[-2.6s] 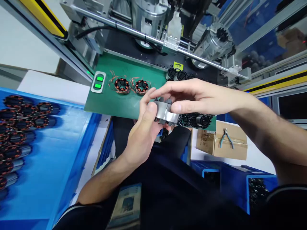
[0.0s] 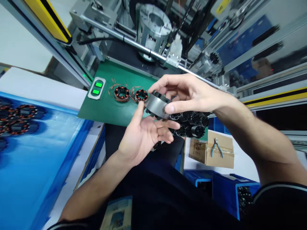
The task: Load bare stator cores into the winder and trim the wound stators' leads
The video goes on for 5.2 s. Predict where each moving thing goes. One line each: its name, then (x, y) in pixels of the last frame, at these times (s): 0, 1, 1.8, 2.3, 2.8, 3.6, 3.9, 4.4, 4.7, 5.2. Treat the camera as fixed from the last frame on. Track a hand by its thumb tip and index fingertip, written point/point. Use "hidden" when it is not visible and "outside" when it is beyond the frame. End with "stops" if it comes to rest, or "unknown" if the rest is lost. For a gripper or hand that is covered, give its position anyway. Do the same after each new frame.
bare steel stator core with black insulator: (214, 59) (214, 59) (214, 59) (214, 59) (214, 59) (199, 68) hidden hidden hidden (209, 65)
bare steel stator core with black insulator: (158, 105) (166, 9) (163, 10) (161, 33) stops
left hand: (128, 94)/(155, 114) (127, 114)/(123, 121) (128, 114)/(124, 121) (126, 114)/(123, 121) (121, 114)/(122, 119) (131, 47)/(130, 50) outside/(143, 6) (152, 13)/(140, 20) outside (105, 114)/(99, 110)
right hand: (154, 113)/(139, 94) (141, 29)/(143, 12) (131, 6)/(139, 1) outside/(118, 0) unknown

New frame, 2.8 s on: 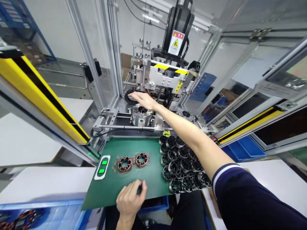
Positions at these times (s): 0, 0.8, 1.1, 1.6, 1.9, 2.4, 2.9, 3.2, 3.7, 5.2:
bare steel stator core with black insulator: (186, 114) (177, 115) hidden hidden hidden (182, 113) stops
copper-wound stator: (125, 165) (125, 165) (125, 165) (125, 165) (125, 165) (125, 165) (125, 165) (125, 165) (125, 165) outside
left hand: (127, 179)/(128, 186) (127, 129)/(126, 129) (136, 94)/(129, 98) (135, 99)/(128, 102) (133, 96)/(129, 96) (111, 186)/(105, 182) (114, 180)/(114, 175) (116, 184)/(116, 178) (118, 179)/(110, 173) outside

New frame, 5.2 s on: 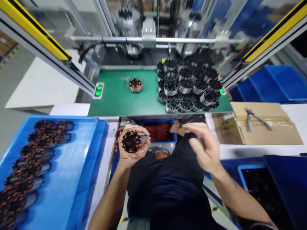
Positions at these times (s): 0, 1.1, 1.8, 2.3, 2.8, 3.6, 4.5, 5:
copper-wound stator: (131, 141) (141, 153) (156, 154) (155, 152) (158, 168) (152, 167) (156, 173) (161, 169)
left hand: (135, 143)/(125, 131) (152, 165)/(142, 146) (158, 171)/(152, 144) (147, 154)/(152, 147) (164, 177)/(157, 156) (160, 172)/(149, 152) (165, 178)/(153, 158) (156, 166)/(153, 157)
right hand: (178, 138)/(174, 125) (166, 172)/(165, 174) (161, 160)/(165, 162) (160, 176)/(162, 173) (159, 164)/(162, 166) (176, 148)/(177, 146) (160, 173)/(158, 166) (161, 155)/(150, 140)

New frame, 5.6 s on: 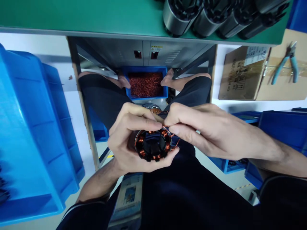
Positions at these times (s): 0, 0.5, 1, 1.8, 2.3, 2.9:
copper-wound stator: (153, 143) (151, 144) (166, 128) (175, 148) (166, 140) (146, 136)
right hand: (159, 132)/(158, 136) (163, 136)/(158, 140) (170, 129)/(178, 136) (178, 154)/(181, 153) (178, 141)/(191, 138) (186, 127)/(208, 128)

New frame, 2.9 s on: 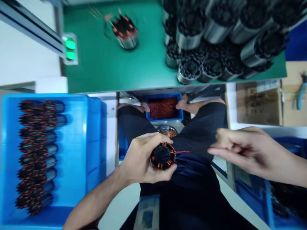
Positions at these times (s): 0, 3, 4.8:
copper-wound stator: (163, 156) (98, 69) hidden
copper-wound stator: hidden (154, 145) (171, 144)
left hand: (157, 161)/(156, 143) (174, 178)/(154, 133) unknown
right hand: (197, 151)/(220, 153) (202, 177)/(196, 179) (170, 149)/(167, 139)

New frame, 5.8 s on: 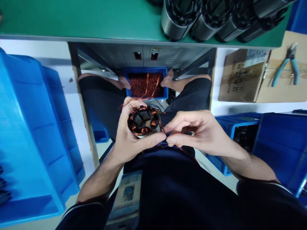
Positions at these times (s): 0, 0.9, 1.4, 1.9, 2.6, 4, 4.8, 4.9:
copper-wound stator: (144, 121) (160, 150) (134, 138) (147, 140) (154, 147) (166, 126) (172, 148) (172, 153)
left hand: (149, 139)/(136, 110) (161, 167)/(165, 112) (159, 148)/(140, 114) (167, 150)/(146, 123) (159, 144)/(153, 131) (154, 153)/(146, 134) (172, 139)/(171, 144) (172, 138)/(172, 143)
right hand: (154, 147)/(151, 134) (156, 140)/(155, 138) (188, 110)/(185, 108) (168, 128)/(170, 132) (163, 133)/(163, 128) (166, 133)/(172, 140) (178, 156)/(177, 154) (174, 155)/(180, 153)

